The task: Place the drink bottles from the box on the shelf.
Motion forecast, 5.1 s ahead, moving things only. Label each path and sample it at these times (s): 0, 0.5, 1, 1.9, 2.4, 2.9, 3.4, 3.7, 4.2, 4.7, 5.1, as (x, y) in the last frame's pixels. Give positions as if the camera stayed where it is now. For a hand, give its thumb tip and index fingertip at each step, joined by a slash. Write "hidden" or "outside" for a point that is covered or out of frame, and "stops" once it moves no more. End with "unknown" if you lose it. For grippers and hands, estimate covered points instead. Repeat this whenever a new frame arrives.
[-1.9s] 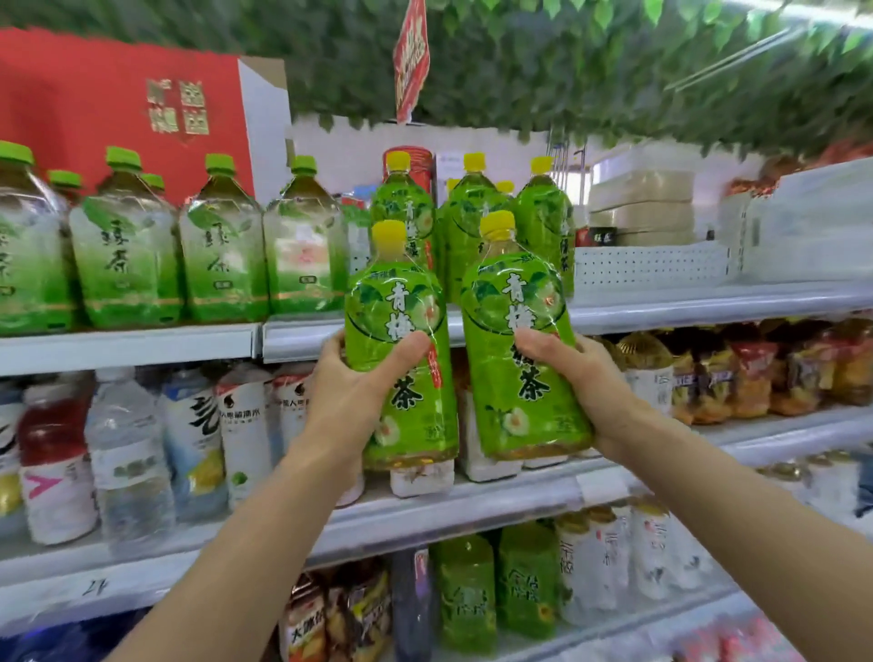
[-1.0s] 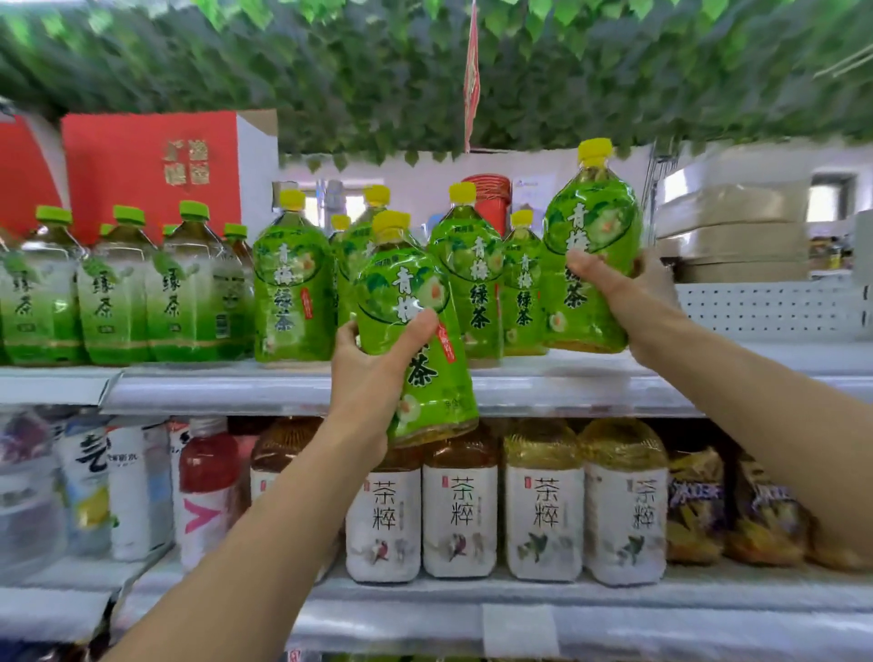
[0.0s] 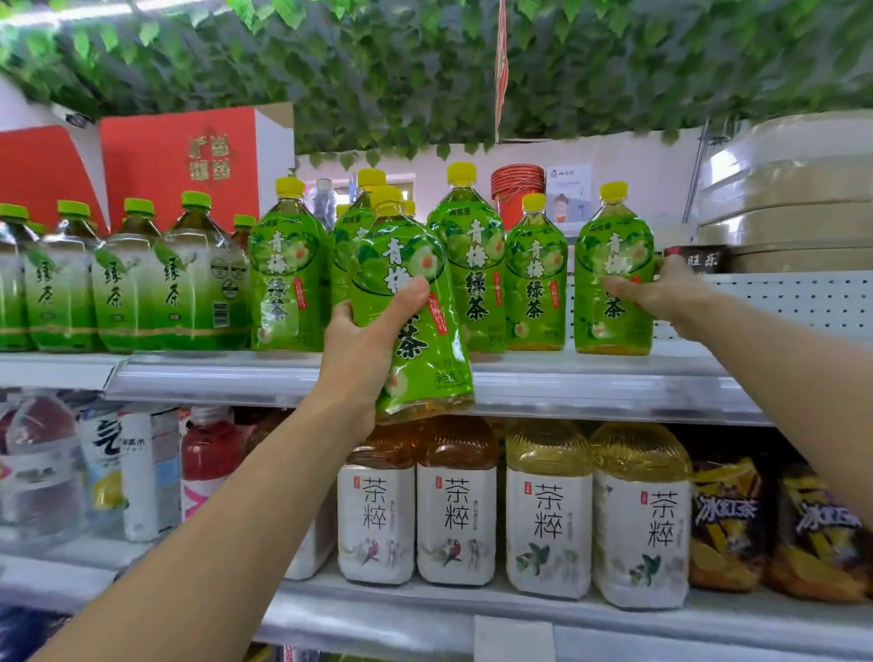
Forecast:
large green plum tea bottle with yellow cap: (409, 314) (408, 314) (406, 306) (547, 268) (549, 269) (562, 269) stops
left hand: (431, 280)/(359, 282) (422, 275)/(357, 282) (435, 292)/(382, 277) (496, 331)/(425, 248) (485, 331)/(433, 248) (307, 477)/(286, 395) outside outside outside outside outside
right hand: (598, 278)/(629, 271) (587, 282)/(602, 282) (399, 367)/(465, 252) (514, 314)/(580, 260) (512, 318)/(556, 295) (390, 450)/(417, 372) outside outside outside outside outside

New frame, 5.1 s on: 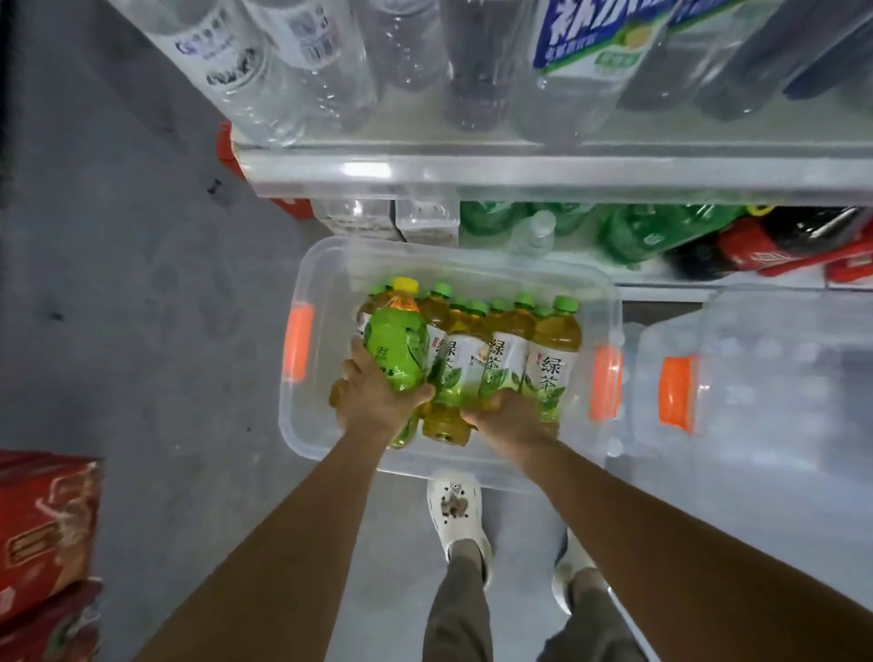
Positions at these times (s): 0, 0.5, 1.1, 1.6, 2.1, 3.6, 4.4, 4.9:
large green plum tea bottle with yellow cap: (397, 352) (395, 355) (431, 357) hidden hidden hidden hidden hidden
small green tea bottle with green cap: (460, 371) (455, 371) (717, 461) hidden hidden hidden hidden hidden
left hand: (435, 388)/(351, 338) (415, 390)/(363, 344) (548, 478)/(437, 357) unknown
right hand: (460, 410)/(480, 408) (418, 400)/(482, 390) (636, 487)/(618, 481) unknown

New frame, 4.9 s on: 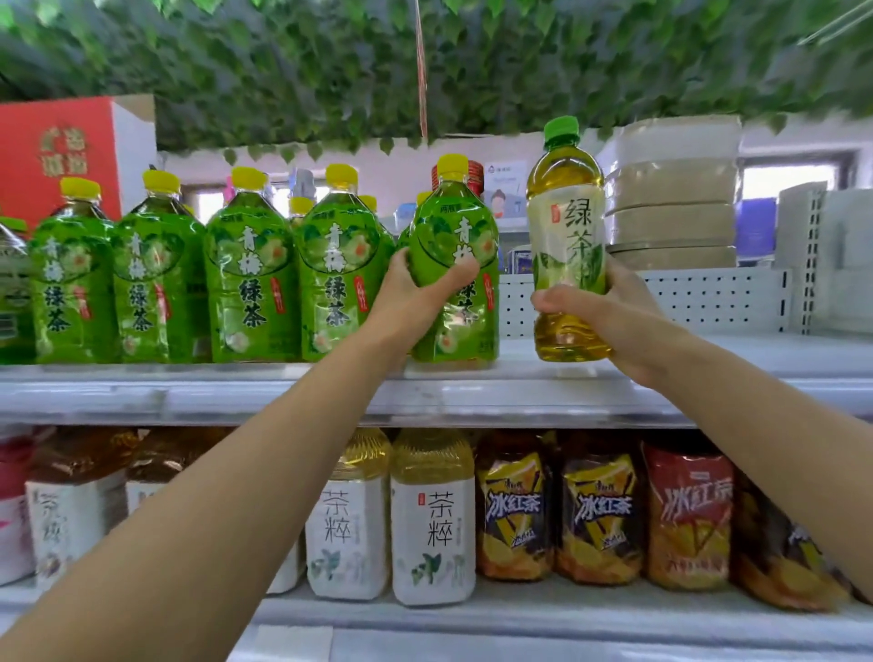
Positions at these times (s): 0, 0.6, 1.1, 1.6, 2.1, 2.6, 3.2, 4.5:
small green tea bottle with green cap: (567, 243) (572, 263) (562, 266) (554, 265) stops
left hand: (479, 261)/(415, 243) (489, 313)/(402, 208) (546, 325)/(543, 243) (569, 349)/(532, 296) (574, 323)/(564, 281) outside/(104, 537) unknown
right hand: (528, 300)/(543, 263) (535, 317)/(531, 292) (540, 324)/(548, 300) (536, 320)/(538, 298) (557, 310)/(565, 282) (221, 647)/(273, 511) outside outside

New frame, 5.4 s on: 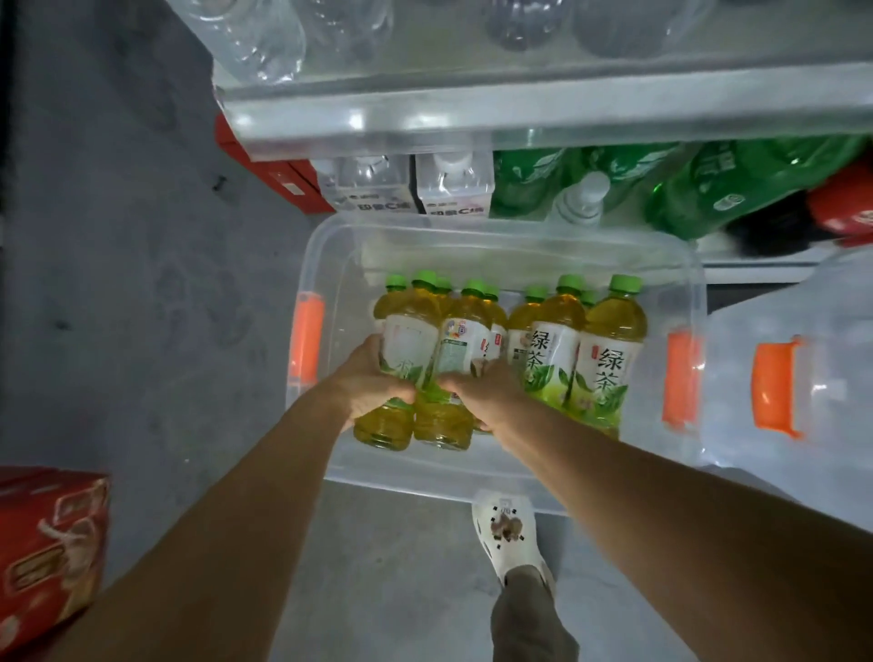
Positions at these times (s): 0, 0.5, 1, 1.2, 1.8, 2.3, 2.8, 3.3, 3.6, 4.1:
small green tea bottle with green cap: (402, 360) (490, 415) hidden hidden hidden hidden hidden hidden hidden hidden
small green tea bottle with green cap: (457, 363) (597, 426) hidden hidden hidden hidden hidden hidden hidden hidden
left hand: (411, 406)/(405, 352) (535, 450)/(491, 407) unknown
right hand: (437, 378)/(460, 381) (581, 468)/(590, 438) unknown

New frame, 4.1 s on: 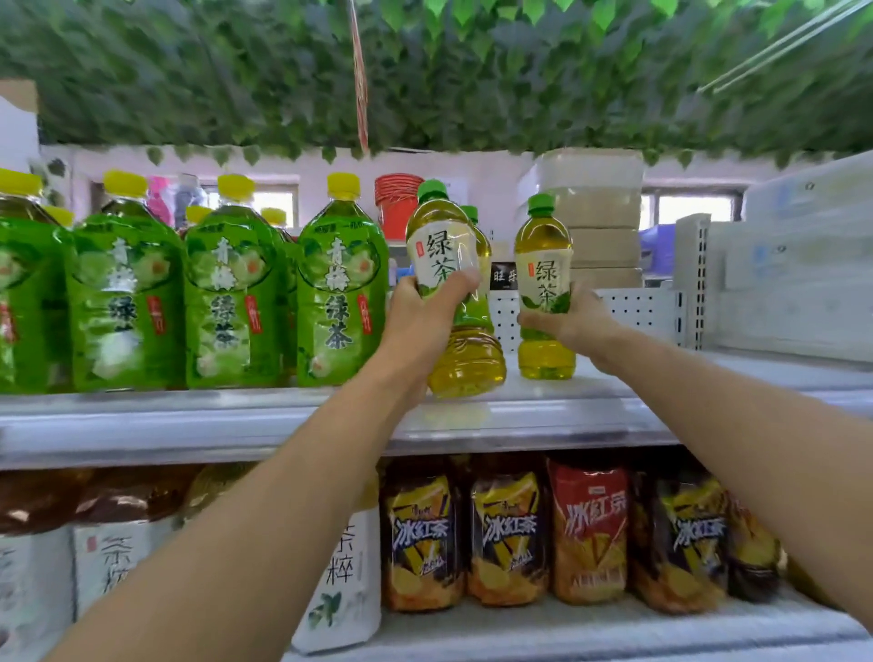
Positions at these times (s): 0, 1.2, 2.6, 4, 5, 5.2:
small green tea bottle with green cap: (482, 259) (482, 259) (464, 288) hidden hidden hidden
small green tea bottle with green cap: (452, 289) (458, 289) (572, 289) hidden hidden hidden
small green tea bottle with green cap: (544, 287) (515, 279) stops
left hand: (483, 270)/(457, 273) (487, 274)/(466, 279) (503, 335)/(461, 306) unknown
right hand: (515, 319)/(537, 295) (460, 293)/(465, 310) (552, 334)/(555, 315) unknown

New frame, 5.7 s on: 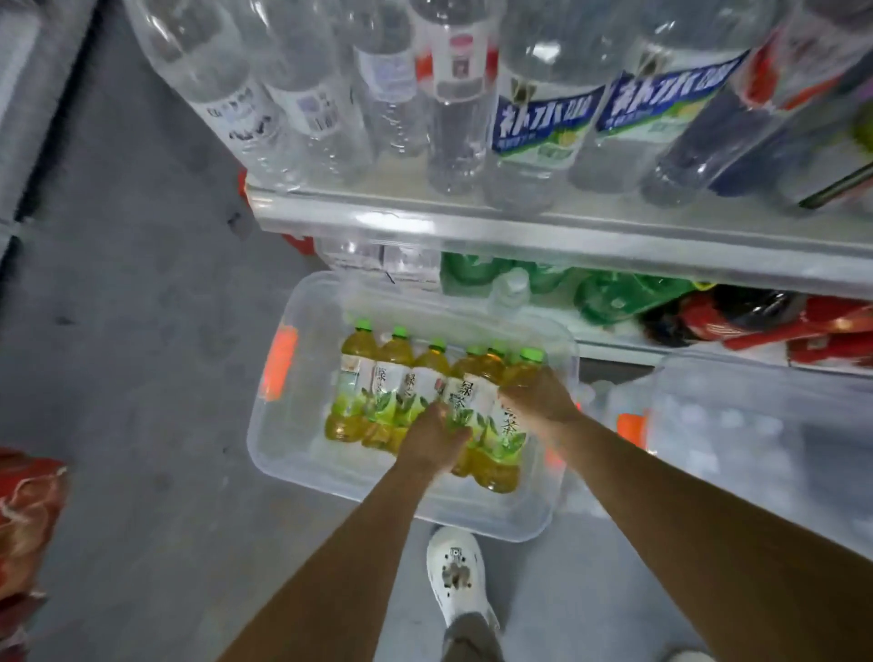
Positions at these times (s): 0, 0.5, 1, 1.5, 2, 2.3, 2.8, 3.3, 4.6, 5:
small green tea bottle with green cap: (473, 403) (458, 404) (451, 421) outside hidden hidden hidden hidden hidden hidden
small green tea bottle with green cap: (510, 423) (498, 413) (512, 425) outside hidden hidden hidden hidden hidden hidden
left hand: (469, 425)/(444, 407) (474, 441)/(452, 408) (480, 466)/(457, 417) unknown
right hand: (503, 388)/(516, 382) (477, 427)/(514, 410) (486, 442)/(491, 433) outside unknown

